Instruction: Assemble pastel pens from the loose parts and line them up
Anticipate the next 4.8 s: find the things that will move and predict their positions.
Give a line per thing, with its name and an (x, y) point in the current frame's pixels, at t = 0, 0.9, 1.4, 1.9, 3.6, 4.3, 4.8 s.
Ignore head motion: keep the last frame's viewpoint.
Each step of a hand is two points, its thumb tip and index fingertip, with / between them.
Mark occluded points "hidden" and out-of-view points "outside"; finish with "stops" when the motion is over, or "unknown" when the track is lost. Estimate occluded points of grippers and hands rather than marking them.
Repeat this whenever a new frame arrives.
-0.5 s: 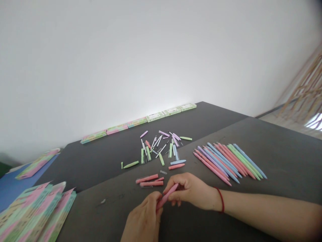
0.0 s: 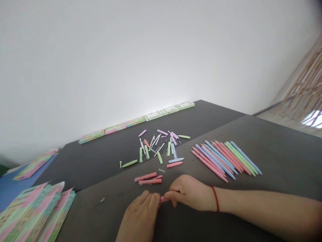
pink pen: (161, 200) (158, 197) (156, 197) (156, 201) (132, 208) (148, 217) (151, 202)
right hand: (164, 197)/(174, 207) (165, 196)/(167, 199) (166, 196)/(167, 198) (165, 197)/(170, 203) (162, 208)/(157, 215) outside/(161, 232) (164, 222)/(158, 222)

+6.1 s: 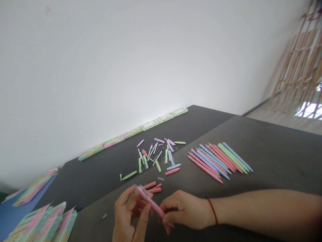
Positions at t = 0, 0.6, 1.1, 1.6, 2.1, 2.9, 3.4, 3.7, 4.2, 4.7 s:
pink pen: (155, 206) (156, 204) (139, 218) (139, 219) (139, 221) (197, 177) (200, 171) (207, 175) stops
left hand: (149, 205)/(135, 190) (143, 196)/(146, 190) (119, 207)/(122, 227) unknown
right hand: (164, 225)/(165, 233) (162, 222)/(162, 228) (164, 222)/(156, 215) (165, 232)/(155, 220) (163, 228)/(156, 227) (201, 183)/(209, 187) (204, 180)/(204, 173) outside/(194, 229) outside outside

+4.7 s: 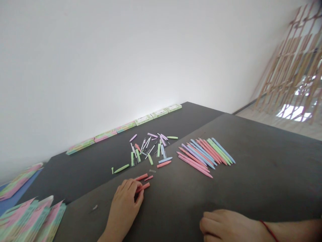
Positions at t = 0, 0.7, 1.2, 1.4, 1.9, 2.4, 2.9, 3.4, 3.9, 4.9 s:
small pink pen plunger: hidden hidden (159, 184) (154, 187) (150, 191) (149, 190) (146, 189) (147, 190) (146, 188) (149, 192)
small clear plastic pen part: (152, 171) (152, 171) (152, 171) (152, 171) (152, 172) (160, 188) (154, 193) stops
left hand: (143, 190)/(143, 191) (137, 181)/(141, 179) (146, 191)/(151, 184) (148, 194)/(152, 183) (149, 194)/(151, 197) (149, 192)/(149, 197) (148, 189)/(149, 191) (149, 190)/(149, 190) (146, 188)/(148, 187) (149, 194)/(149, 199)
right hand: outside (161, 196)/(162, 189) (161, 186)/(163, 184) (154, 191)/(157, 190) (154, 172)/(153, 170) (160, 187)/(158, 186) (158, 201)/(156, 197) (159, 200)/(157, 198) (159, 196)/(158, 194) (154, 194)/(156, 194)

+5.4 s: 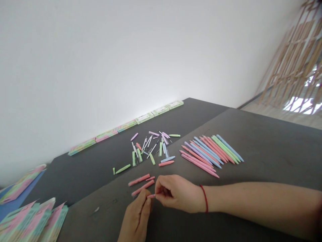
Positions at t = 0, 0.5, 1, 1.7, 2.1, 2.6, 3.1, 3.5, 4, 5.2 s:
small pink pen plunger: (151, 196) (153, 198) (154, 200) (152, 200) (151, 201) (152, 205) (152, 205) (153, 205) stops
left hand: (151, 198)/(152, 210) (155, 201)/(153, 214) (155, 202)/(154, 219) (153, 201)/(151, 219) (149, 203)/(149, 222) (151, 209)/(155, 218) (151, 208)/(154, 224) (152, 208)/(154, 225) (154, 208)/(155, 225) (154, 206)/(154, 225)
right hand: (159, 198)/(160, 197) (158, 199)/(160, 199) (156, 201)/(159, 200) (156, 201)/(159, 201) (159, 202)/(151, 204) (156, 207)/(154, 207) (156, 206)/(158, 211) (156, 205)/(159, 215) (161, 212)/(161, 210) (157, 208)/(159, 209)

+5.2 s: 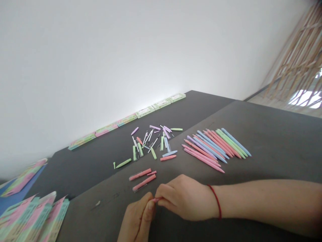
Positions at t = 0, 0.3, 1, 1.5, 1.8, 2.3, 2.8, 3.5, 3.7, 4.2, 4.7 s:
coral pen barrel: (144, 183) (145, 182) (155, 191) (158, 195) (158, 195) (147, 186) stops
small pink pen plunger: (155, 200) (155, 173) (156, 173) (156, 179) hidden hidden hidden hidden hidden hidden hidden
white ink refill: (153, 146) (153, 146) (153, 146) (153, 146) (153, 146) (153, 146) (153, 146) (153, 146) (151, 147) (150, 164) (156, 184)
left hand: (156, 202)/(155, 220) (146, 187)/(146, 183) (158, 192)/(160, 191) (161, 195)/(163, 192) (162, 196)/(164, 190) (147, 188)/(151, 190) (154, 187)/(154, 185) (152, 189)/(155, 181) (152, 188)/(156, 183) (147, 187)/(144, 173) (154, 190)/(158, 187)
right hand: (159, 204)/(161, 204) (158, 174)/(158, 178) (157, 179)/(158, 184) (158, 184)/(158, 190) (160, 193)/(149, 189) (167, 156)/(167, 157) (169, 160)/(169, 159) (155, 139)/(155, 140) (154, 141)/(154, 140) (157, 160)/(155, 158) (163, 156)/(162, 158)

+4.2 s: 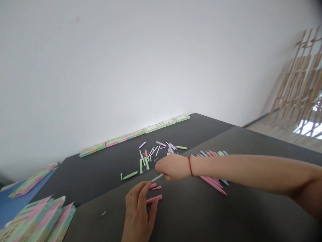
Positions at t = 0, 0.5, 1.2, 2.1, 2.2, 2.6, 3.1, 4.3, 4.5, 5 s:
white ink refill: (157, 177) (163, 198) (161, 197) (163, 200) (163, 200) (164, 201) (166, 203) (169, 184) (168, 187) (166, 194)
left hand: (154, 200)/(153, 185) (160, 204)/(163, 203) (158, 204)/(162, 204) (158, 206)/(163, 200) (158, 206)/(164, 200) (158, 206)/(164, 200) (161, 206)/(165, 208) (152, 198)/(153, 198) (153, 199)/(154, 199) (156, 203)/(159, 202)
right hand: (164, 174)/(162, 172) (170, 171)/(169, 173) (163, 155)/(163, 152) (180, 197)/(177, 197) (180, 198)/(177, 199) (178, 197)/(175, 198) (170, 203)/(171, 204) (180, 176)/(183, 179) (179, 180)/(181, 183) (174, 192)/(175, 194)

